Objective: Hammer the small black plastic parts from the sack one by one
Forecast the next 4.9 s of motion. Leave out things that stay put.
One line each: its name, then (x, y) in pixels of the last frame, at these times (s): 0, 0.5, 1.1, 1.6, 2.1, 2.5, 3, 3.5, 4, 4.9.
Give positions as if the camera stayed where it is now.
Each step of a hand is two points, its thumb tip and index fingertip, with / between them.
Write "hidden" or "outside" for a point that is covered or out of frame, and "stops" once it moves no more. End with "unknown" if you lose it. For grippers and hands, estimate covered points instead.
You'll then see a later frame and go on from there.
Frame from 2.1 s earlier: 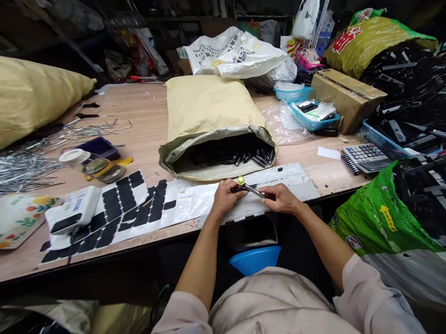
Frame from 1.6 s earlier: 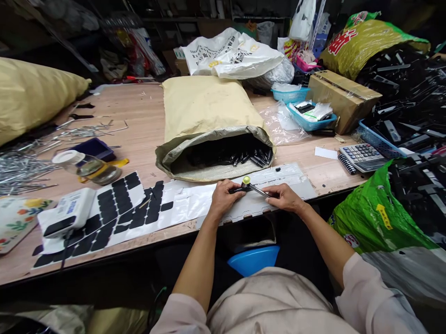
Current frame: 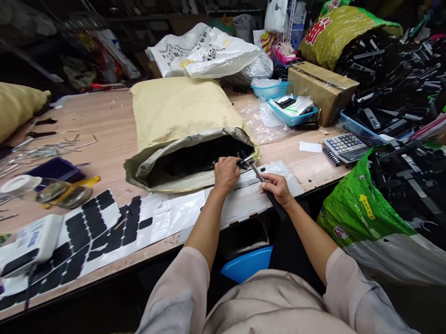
small hammer with yellow-tipped head: (263, 182) (263, 183) (248, 196) (243, 195) (256, 187) (259, 188) (259, 188) (257, 186) (257, 186) (251, 197)
small black plastic part: hidden (231, 181) (222, 194) (221, 194) (222, 194) (243, 240) hidden hidden hidden hidden
small black plastic part: hidden hidden hidden hidden hidden hidden hidden hidden (209, 180) (228, 194)
left hand: (237, 168)/(242, 161) (233, 182)/(234, 180) (224, 197)/(223, 193) (224, 197)/(223, 193) (224, 195)/(222, 192) (239, 241)/(240, 234) (250, 240)/(250, 232) (213, 172)/(212, 168) (215, 181)/(215, 179) (231, 197)/(230, 192)
right hand: (261, 184)/(255, 177) (261, 184)/(255, 178) (249, 202)/(240, 194) (245, 201)/(235, 193) (254, 192)/(248, 183) (256, 189)/(250, 182) (256, 190)/(250, 183) (255, 189)/(249, 182) (255, 188)/(249, 182) (250, 203)/(242, 194)

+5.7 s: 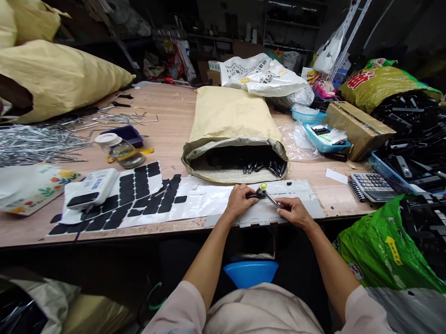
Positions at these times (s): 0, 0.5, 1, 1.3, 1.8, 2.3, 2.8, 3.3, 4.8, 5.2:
small hammer with yellow-tipped head: (279, 206) (289, 198) (288, 199) (288, 200) (287, 200) (287, 198) (285, 200) (275, 208) (290, 199) (289, 198)
small black plastic part: (254, 196) (257, 192) (264, 241) hidden hidden hidden hidden hidden hidden hidden
small black plastic part: hidden hidden hidden hidden hidden hidden (254, 197) (252, 196) (256, 236) hidden
left hand: (257, 199)/(257, 194) (256, 193)/(256, 193) (264, 243)/(265, 236) (258, 246)/(256, 246) (249, 173)/(249, 169) (245, 166)/(242, 166) (258, 198)/(257, 194) (259, 200)/(257, 196) (258, 238)/(257, 237) (268, 234)/(266, 235)
right hand: (278, 210)/(272, 201) (287, 199)/(282, 192) (285, 201)/(280, 192) (285, 201)/(280, 193) (284, 201)/(279, 193) (284, 200)/(279, 192) (283, 203)/(278, 195) (275, 213)/(268, 204) (288, 200)/(282, 193) (287, 201)/(281, 194)

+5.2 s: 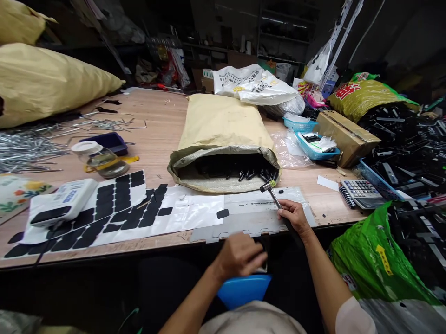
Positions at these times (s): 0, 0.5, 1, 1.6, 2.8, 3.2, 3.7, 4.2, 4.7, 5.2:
small hammer with yellow-tipped head: (281, 208) (282, 207) (278, 209) (268, 218) (281, 210) (279, 210) (281, 210) (281, 210) (270, 215) (269, 216)
small black plastic part: hidden hidden (249, 204) (244, 203) (256, 256) hidden hidden hidden hidden hidden
left hand: (259, 248)/(257, 248) (220, 176)/(217, 177) (250, 207)/(250, 200) (249, 208)/(246, 206) (256, 260)/(254, 257) (259, 258)/(261, 252) (224, 172)/(221, 173) (241, 198)/(239, 195) (245, 209)/(244, 204) (245, 209)/(245, 204)
right hand: (279, 211)/(273, 203) (280, 209)/(274, 202) (277, 213)/(272, 204) (267, 222)/(260, 213) (278, 213)/(273, 204) (277, 214)/(272, 205) (278, 212)/(272, 203) (278, 211)/(273, 203) (268, 219)/(263, 210) (266, 220)/(260, 211)

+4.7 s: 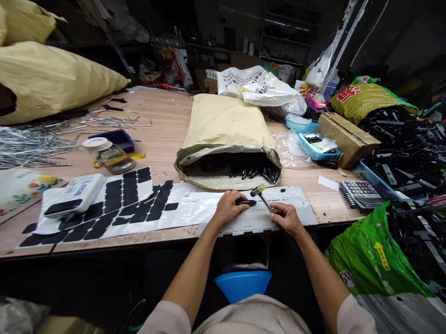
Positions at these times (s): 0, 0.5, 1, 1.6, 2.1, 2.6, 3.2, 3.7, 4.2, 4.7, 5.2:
small black plastic part: (245, 202) (245, 202) (245, 203) (253, 254) hidden hidden hidden hidden hidden hidden hidden
small black plastic part: hidden hidden hidden hidden hidden hidden (246, 204) (242, 202) (244, 204) (247, 236) hidden
left hand: (248, 206)/(247, 201) (248, 206)/(247, 201) (248, 204)/(247, 202) (256, 255)/(254, 255) (253, 197)/(253, 203) (231, 168)/(230, 172) (250, 206)/(249, 201) (249, 206)/(247, 203) (249, 206)/(248, 202) (254, 238)/(254, 233) (254, 259)/(251, 261)

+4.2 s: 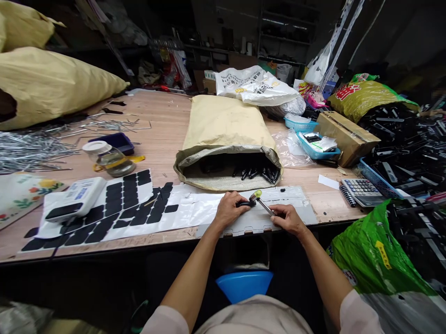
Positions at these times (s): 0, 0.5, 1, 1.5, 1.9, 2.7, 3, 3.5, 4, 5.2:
small hammer with yellow-tipped head: (272, 213) (279, 208) (278, 209) (277, 210) (277, 208) (268, 214) (266, 214) (273, 212) (280, 207) (276, 207)
small black plastic part: (244, 204) (247, 237) hidden hidden hidden hidden hidden hidden hidden hidden
small black plastic part: hidden hidden hidden hidden hidden (242, 202) (242, 202) (244, 203) (258, 257) hidden
left hand: (248, 206)/(248, 203) (254, 238)/(254, 233) (255, 259)/(252, 261) (224, 173)/(222, 170) (219, 172)/(216, 171) (248, 206)/(246, 202) (248, 207)/(245, 203) (248, 207)/(247, 202) (260, 256)/(261, 249) (213, 167)/(209, 171)
right hand: (272, 218)/(265, 210) (277, 211)/(272, 203) (276, 213)/(271, 204) (275, 213)/(270, 204) (275, 211)/(271, 203) (268, 219)/(261, 211) (266, 218)/(258, 211) (272, 216)/(266, 208) (277, 210)/(272, 201) (274, 211)/(269, 203)

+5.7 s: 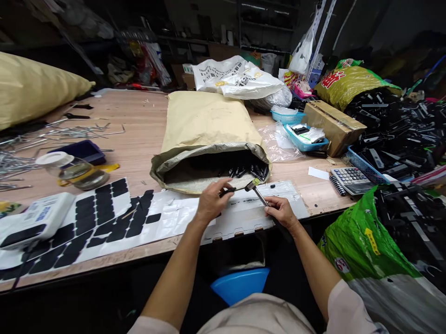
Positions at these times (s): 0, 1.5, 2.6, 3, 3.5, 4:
small black plastic part: (227, 191) (231, 201) hidden hidden hidden hidden
small black plastic part: hidden hidden hidden hidden (214, 175) (232, 200)
left hand: (230, 191)/(230, 179) (236, 204)/(233, 201) (253, 265)/(256, 259) (226, 180)/(228, 179) (219, 177)/(217, 176) (236, 203)/(235, 198)

